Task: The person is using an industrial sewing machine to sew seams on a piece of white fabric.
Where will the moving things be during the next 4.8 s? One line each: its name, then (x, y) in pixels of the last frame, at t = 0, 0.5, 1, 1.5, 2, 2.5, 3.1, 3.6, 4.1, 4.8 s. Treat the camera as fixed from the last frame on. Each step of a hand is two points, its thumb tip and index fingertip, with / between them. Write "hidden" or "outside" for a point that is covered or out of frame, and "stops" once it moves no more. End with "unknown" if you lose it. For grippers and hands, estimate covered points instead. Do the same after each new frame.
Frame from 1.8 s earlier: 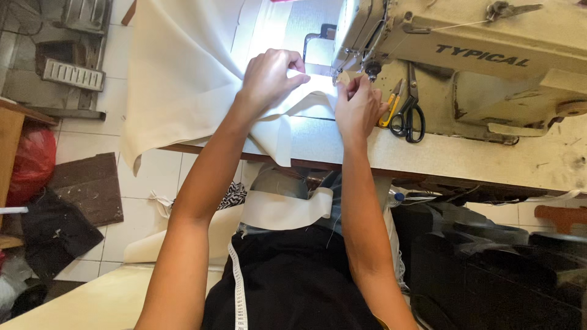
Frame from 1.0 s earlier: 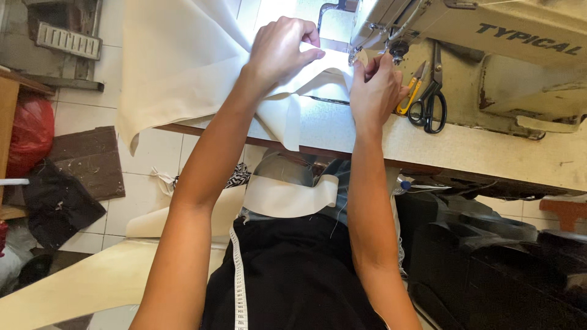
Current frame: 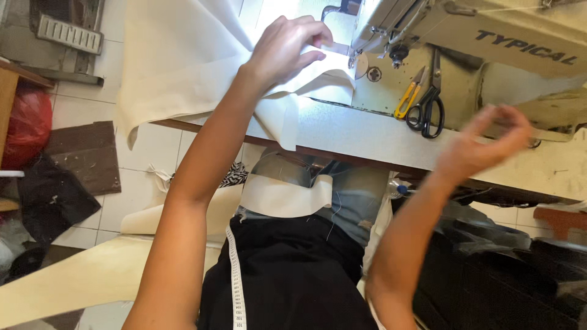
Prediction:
large white fabric piece: (194, 60) (194, 52) (205, 33) (198, 40) (205, 44) (206, 41) (205, 47) (204, 51) (204, 52) (202, 48)
left hand: (324, 57)/(326, 45) (332, 59)/(340, 66) (331, 64)/(341, 66) (339, 59)/(356, 53) (339, 89)/(338, 86) (345, 83)/(350, 60) (336, 91)/(336, 90) (339, 104)/(339, 93) (341, 106)/(342, 92) (338, 102)/(342, 94)
right hand: (496, 108)/(504, 109) (523, 120)/(528, 120) (535, 128)/(538, 119) (520, 135)/(527, 129) (367, 107)/(366, 101) (358, 78)/(355, 72) (355, 94)/(353, 92) (357, 103)/(354, 97) (358, 105)/(352, 95) (362, 99)/(351, 93)

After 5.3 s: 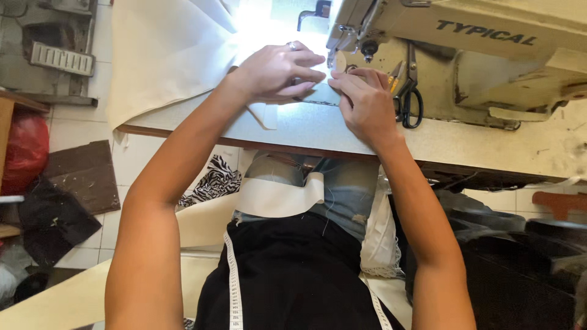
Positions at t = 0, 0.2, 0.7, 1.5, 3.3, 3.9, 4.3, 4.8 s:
left hand: (314, 85)/(321, 81) (314, 86)/(323, 78) (318, 78)/(326, 73) (317, 82)/(325, 76) (315, 95)/(322, 90) (316, 87)/(324, 82) (329, 72)/(310, 39) (308, 117)/(314, 114)
right hand: (342, 93)/(329, 81) (349, 95)/(339, 77) (504, 111)/(501, 111) (502, 116)/(503, 108) unknown

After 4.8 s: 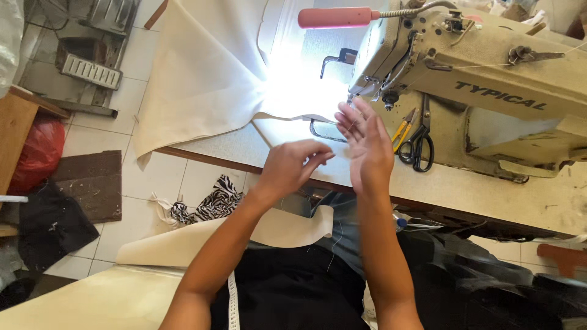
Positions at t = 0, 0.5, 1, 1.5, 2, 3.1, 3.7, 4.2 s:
large white fabric piece: (222, 78) (222, 78) (222, 78) (222, 78) (218, 87) (232, 85) stops
yellow thread snips: (403, 131) (403, 131) (403, 131) (403, 131) (394, 145) (373, 143) (368, 208) (390, 197)
left hand: (327, 154)/(333, 152) (308, 146)/(312, 142) (310, 159)/(313, 160) (308, 163)/(316, 151) (325, 108)/(328, 91) (362, 171)/(361, 166) (370, 165)/(366, 178) (358, 172)/(355, 171)
right hand: (376, 119)/(359, 102) (368, 87)/(354, 84) (379, 95)/(375, 90) (336, 164)/(330, 164) (381, 104)/(399, 107) (374, 152)/(375, 140) (378, 193)/(367, 217) (403, 186)/(390, 206)

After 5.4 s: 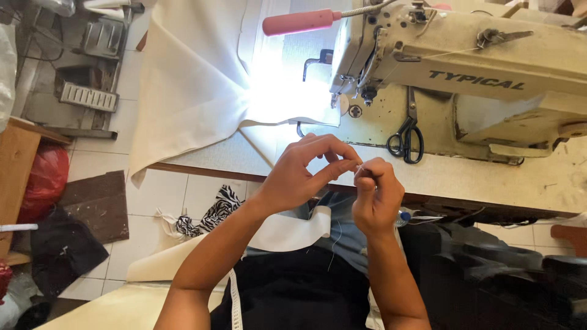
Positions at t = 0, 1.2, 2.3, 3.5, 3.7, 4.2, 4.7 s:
yellow thread snips: (365, 172) (351, 141) (348, 139) (349, 136) (348, 136) (348, 137) (350, 130)
left hand: (352, 164)/(357, 159) (324, 95)/(324, 98) (319, 95)/(318, 107) (320, 99)/(324, 103) (318, 98)/(325, 102) (318, 94)/(325, 101) (323, 95)/(324, 101)
right hand: (368, 177)/(358, 176) (364, 138)/(360, 145) (359, 138)/(354, 143) (360, 137)/(354, 141) (359, 136)/(354, 141) (358, 136)/(353, 139) (331, 105)/(341, 98)

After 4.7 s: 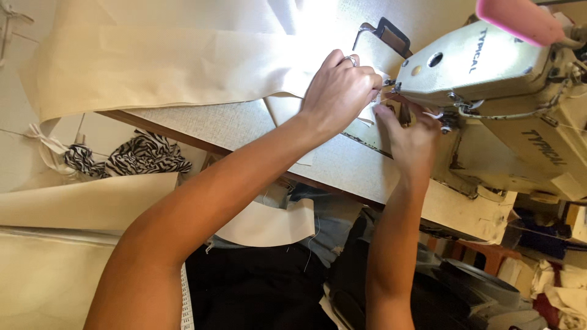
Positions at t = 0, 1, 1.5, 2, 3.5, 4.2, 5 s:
large white fabric piece: (179, 57) (179, 57) (206, 11) (207, 20) outside outside (240, 0)
yellow thread snips: (405, 150) (421, 139) (414, 124) hidden hidden (431, 152) (431, 152)
left hand: (374, 86)/(371, 94) (395, 78)/(390, 81) (393, 124)/(398, 105) (396, 122)/(391, 112) (384, 113)/(387, 106) (390, 110)/(391, 107) (390, 103)/(387, 105)
right hand: (382, 105)/(391, 99) (421, 139)/(422, 135) (413, 124)/(409, 126) (391, 118)/(388, 111) (391, 94)/(396, 107) outside outside

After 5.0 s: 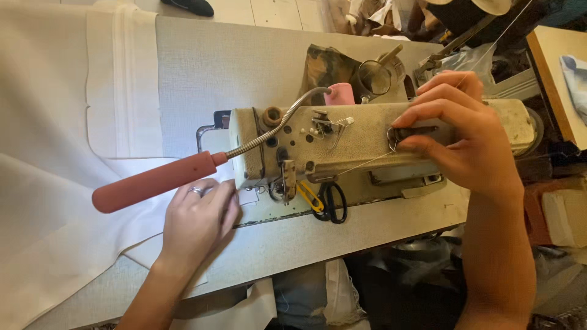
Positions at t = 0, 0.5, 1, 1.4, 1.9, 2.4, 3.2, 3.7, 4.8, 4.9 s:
large white fabric piece: (78, 174) (82, 175) (102, 192) (103, 187) (99, 173) (78, 184) (56, 212) (57, 217) (50, 216) (48, 214)
left hand: (231, 192)/(229, 196) (227, 191)/(234, 180) (228, 192)/(220, 203) (229, 192)/(218, 206) (230, 193)/(232, 190) (228, 216)/(230, 200) (222, 202)/(217, 205) (233, 198)/(232, 201) (239, 207)/(234, 207) (244, 217)/(236, 209)
right hand: (399, 149)/(401, 127) (405, 148)/(405, 129) (411, 142)/(412, 128) (411, 140)/(409, 129) (401, 146)/(402, 122) (356, 246)/(356, 248) (264, 223)/(263, 208) (254, 201)/(259, 195) (256, 202)/(253, 200) (255, 209)/(252, 202)

